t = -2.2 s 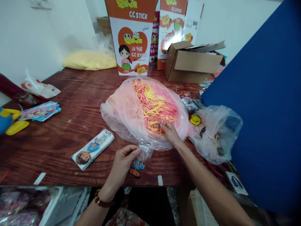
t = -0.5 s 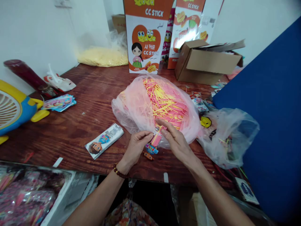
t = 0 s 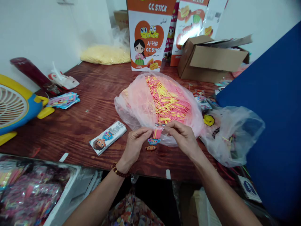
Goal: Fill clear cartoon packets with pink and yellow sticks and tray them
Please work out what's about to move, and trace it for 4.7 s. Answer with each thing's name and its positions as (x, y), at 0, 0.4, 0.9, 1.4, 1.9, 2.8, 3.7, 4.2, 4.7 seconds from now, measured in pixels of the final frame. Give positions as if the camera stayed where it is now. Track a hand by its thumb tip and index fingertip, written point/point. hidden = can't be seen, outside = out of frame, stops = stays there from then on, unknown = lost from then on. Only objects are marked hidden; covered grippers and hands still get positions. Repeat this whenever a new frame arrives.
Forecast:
clear cartoon packet: (154, 138) (146, 143) (137, 142) (131, 139) (136, 138) stops
bunch of pink and yellow sticks: (157, 134) (149, 136) (141, 136) (136, 134) stops
left hand: (151, 132)/(153, 132) (153, 142)/(152, 140) (143, 142)/(142, 141) (135, 140)/(136, 131) (116, 129)/(113, 126) (113, 125)/(109, 128) (114, 125)/(109, 124) (115, 127)/(111, 125) (118, 129)/(115, 127)
right hand: (164, 131)/(163, 135) (157, 130)/(157, 131) (147, 131)/(149, 137) (153, 125)/(153, 129) (182, 122)/(180, 124) (179, 120)/(178, 121) (179, 124)/(178, 126) (182, 116)/(180, 117) (180, 120)/(177, 122)

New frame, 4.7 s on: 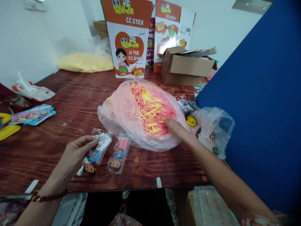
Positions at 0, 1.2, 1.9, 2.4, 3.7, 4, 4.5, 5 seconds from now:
clear cartoon packet: (95, 153) (118, 161) (128, 170) (133, 163) (128, 151) (126, 156) (125, 154) (124, 157)
bunch of pink and yellow sticks: (167, 121) (167, 123) (141, 141) (152, 132) (131, 148) (128, 148) stops
left hand: (100, 142)/(97, 140) (124, 148)/(120, 148) (135, 153)/(132, 160) (132, 154)/(135, 158) (124, 147)/(128, 145) (129, 156)/(131, 151) (128, 154)/(129, 150) (129, 157)/(129, 151)
right hand: (166, 123)/(164, 125) (164, 123)/(164, 122) (140, 146)/(140, 149) (147, 130)/(146, 128) (135, 147)/(138, 149) (131, 144)/(134, 145) (127, 148)/(130, 149) (127, 149)/(132, 150)

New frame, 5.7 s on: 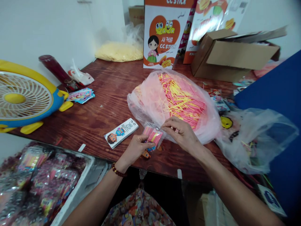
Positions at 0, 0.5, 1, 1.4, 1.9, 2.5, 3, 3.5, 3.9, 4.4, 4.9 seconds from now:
clear cartoon packet: (152, 142) (157, 149) (158, 148) (151, 144) (151, 137) (158, 137) stops
clear cartoon packet: hidden hidden hidden hidden hidden (124, 130) (124, 131) (118, 132) (122, 129) (130, 134) (131, 135)
bunch of pink and yellow sticks: (155, 136) (160, 143) (159, 142) (152, 138) (151, 131) stops
single pink stick: hidden hidden hidden (185, 114) (198, 115) hidden hidden hidden hidden hidden hidden
left hand: (156, 145)/(156, 143) (160, 150)/(155, 153) (161, 150)/(157, 153) (154, 146)/(154, 145) (147, 133)/(147, 126) (127, 127)/(123, 124) (126, 125)/(123, 124) (121, 123)/(118, 123) (128, 124)/(121, 122) (134, 128)/(129, 126) (134, 130)/(131, 128)
right hand: (164, 128)/(161, 130) (168, 136)/(164, 137) (163, 136)/(161, 137) (188, 112)/(190, 114) (196, 112)/(198, 117) (194, 122)/(192, 121) (190, 121)/(189, 117) (195, 118)/(190, 117) (195, 111)/(194, 113) (191, 114)/(194, 116) (193, 113)/(192, 115)

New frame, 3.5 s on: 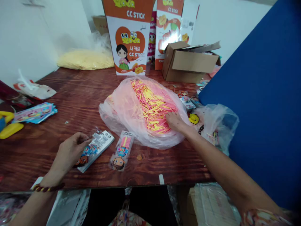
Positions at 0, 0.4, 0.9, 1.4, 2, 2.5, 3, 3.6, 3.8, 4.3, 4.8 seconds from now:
clear cartoon packet: (89, 150) (90, 148) (100, 151) (102, 152) (111, 157) (117, 159) (120, 161) (139, 156) stops
bunch of pink sticks: hidden hidden hidden hidden hidden hidden (166, 122) (161, 127) (154, 130) (157, 128) (157, 131)
left hand: (91, 139)/(88, 140) (95, 140)/(89, 139) (103, 144)/(100, 141) (105, 145)/(102, 144) (114, 147)/(110, 146) (119, 149)/(116, 148) (122, 151)/(120, 149) (145, 143)/(141, 147) (144, 143)/(140, 147) (141, 148)/(139, 156) (139, 147)/(140, 153)
right hand: (168, 119)/(165, 119) (166, 113)/(167, 115) (164, 117)/(167, 118) (165, 116)/(165, 118) (162, 118)/(162, 119) unknown

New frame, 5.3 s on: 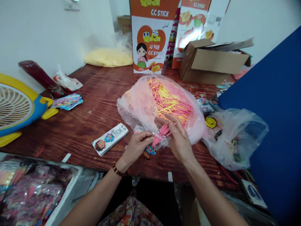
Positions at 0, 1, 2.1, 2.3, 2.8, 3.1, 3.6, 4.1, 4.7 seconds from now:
clear cartoon packet: (152, 147) (149, 144) (137, 143) stops
bunch of pink sticks: (161, 134) (153, 137) (139, 136) stops
left hand: (155, 138)/(156, 140) (150, 137)/(151, 134) (137, 140)/(137, 138) (135, 139)/(133, 130) (117, 135)/(114, 129) (116, 132)/(113, 127) (117, 131)/(114, 128) (115, 127)/(115, 130) (109, 124)/(109, 124)
right hand: (168, 124)/(163, 117) (161, 129)/(162, 133) (172, 123)/(173, 126) (178, 123)/(176, 123) (173, 130)/(170, 128) (167, 129)/(167, 128) (174, 127)/(171, 128) (174, 122)/(176, 123) (175, 119)/(175, 123)

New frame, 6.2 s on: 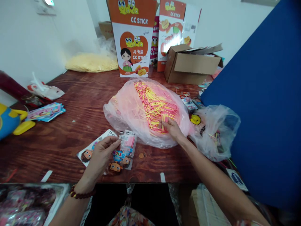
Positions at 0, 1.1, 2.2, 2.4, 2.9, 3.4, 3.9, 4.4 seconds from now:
clear cartoon packet: (119, 154) (128, 164) (133, 153) (133, 151) (129, 148) (125, 142) (123, 145) (123, 148)
bunch of pink and yellow sticks: (165, 122) (135, 138) (138, 135) (138, 135) (134, 137) (129, 137) (125, 139) (127, 139)
single yellow stick: hidden hidden hidden hidden hidden (146, 119) (139, 137) (139, 138)
left hand: (123, 141)/(120, 142) (135, 148)/(131, 157) (134, 144)/(137, 147) (135, 141)/(138, 144) (132, 138)/(134, 138) (122, 134)/(127, 133) (122, 137)/(126, 133) (128, 143)/(128, 145)
right hand: (161, 121)/(161, 122) (139, 143)/(139, 146) (137, 132)/(132, 131) (137, 129)/(132, 128) (137, 125)/(130, 123) (156, 109)/(149, 110) (129, 138)/(133, 143) (128, 143)/(133, 143)

